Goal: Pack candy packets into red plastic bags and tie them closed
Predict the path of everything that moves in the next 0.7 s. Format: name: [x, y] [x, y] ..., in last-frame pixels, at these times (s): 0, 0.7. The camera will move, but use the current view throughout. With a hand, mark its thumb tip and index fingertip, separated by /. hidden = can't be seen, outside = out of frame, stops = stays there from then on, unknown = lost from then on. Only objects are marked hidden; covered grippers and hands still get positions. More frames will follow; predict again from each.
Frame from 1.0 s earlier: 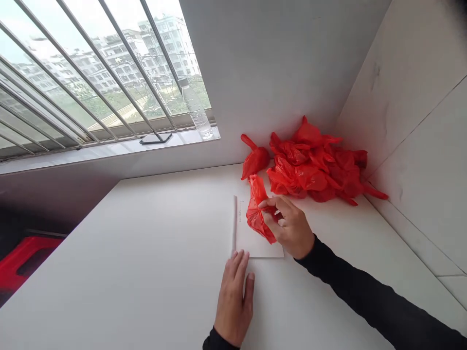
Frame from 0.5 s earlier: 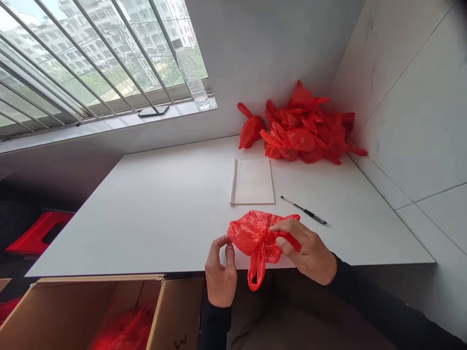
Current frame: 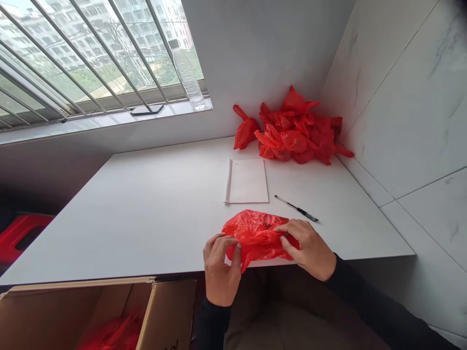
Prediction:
left hand: [235, 244]/[237, 244] [211, 244]/[210, 237]
right hand: [286, 236]/[277, 233] [306, 217]/[307, 211]

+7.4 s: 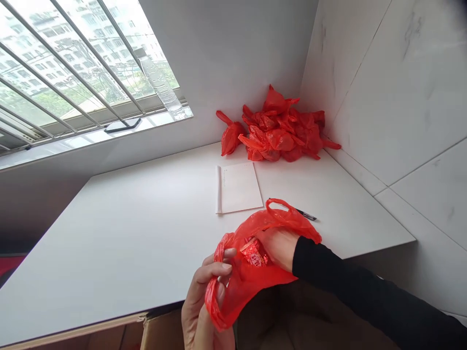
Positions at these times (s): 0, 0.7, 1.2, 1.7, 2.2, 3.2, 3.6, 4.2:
red plastic bag of candy: [252, 262] [259, 263] [260, 264] [261, 301] hidden [263, 289] [260, 272] [256, 262]
left hand: [217, 283]/[225, 274] [220, 287]/[232, 274] [239, 306]/[221, 261] [111, 327]/[177, 320] [169, 269]/[189, 285] [266, 244]/[270, 259] [240, 254]/[259, 230] [219, 264]/[219, 238]

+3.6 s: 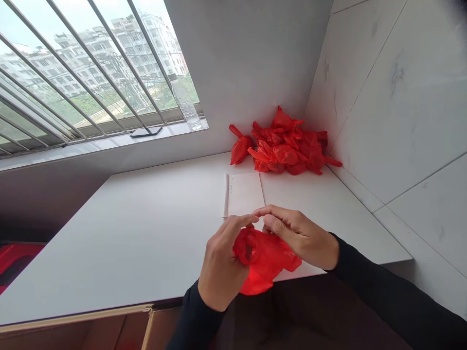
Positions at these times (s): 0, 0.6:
left hand: [247, 247]/[264, 227] [226, 258]/[228, 234]
right hand: [263, 219]/[250, 222] [280, 223]/[281, 229]

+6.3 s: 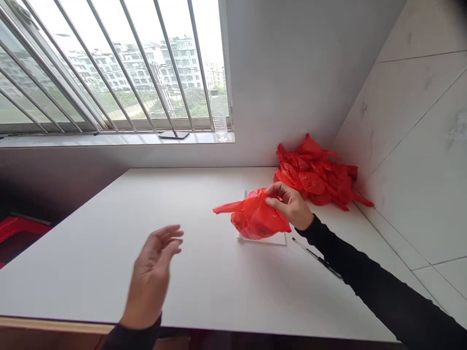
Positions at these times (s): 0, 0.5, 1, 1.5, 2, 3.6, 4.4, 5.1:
red plastic bag of candy: [259, 216] [307, 293] [318, 294] [304, 285] [325, 292] [284, 296] [315, 311] [317, 307]
left hand: [199, 240]/[201, 228] [268, 276]/[271, 281] [254, 276]/[254, 269] [267, 276]/[261, 254] [261, 280]/[254, 267] unknown
right hand: [266, 198]/[267, 195] [319, 272]/[317, 275] [332, 272]/[328, 274] [335, 280]/[330, 258] [370, 306]/[385, 282] [291, 306]/[278, 298] [342, 320]/[307, 285] [344, 318]/[322, 290]

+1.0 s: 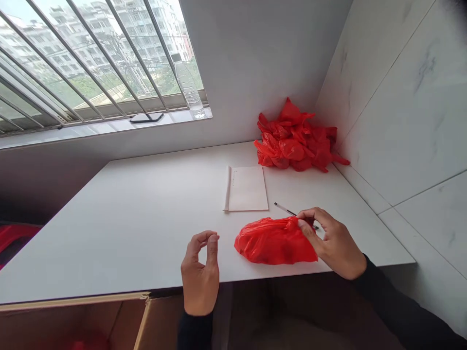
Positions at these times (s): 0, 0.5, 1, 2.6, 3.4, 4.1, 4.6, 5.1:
red plastic bag of candy: [276, 241] [263, 236] [269, 235] [256, 250] [272, 254] [276, 251] [283, 253] [282, 255]
left hand: [225, 237]/[226, 232] [237, 236]/[232, 219] [226, 238]/[224, 230] unknown
right hand: [295, 224]/[293, 226] [296, 230]/[294, 214] [313, 242]/[322, 220] [264, 257]/[255, 253] [305, 260]/[279, 239] [308, 258]/[293, 242] [314, 219]/[323, 183] [343, 222]/[342, 217]

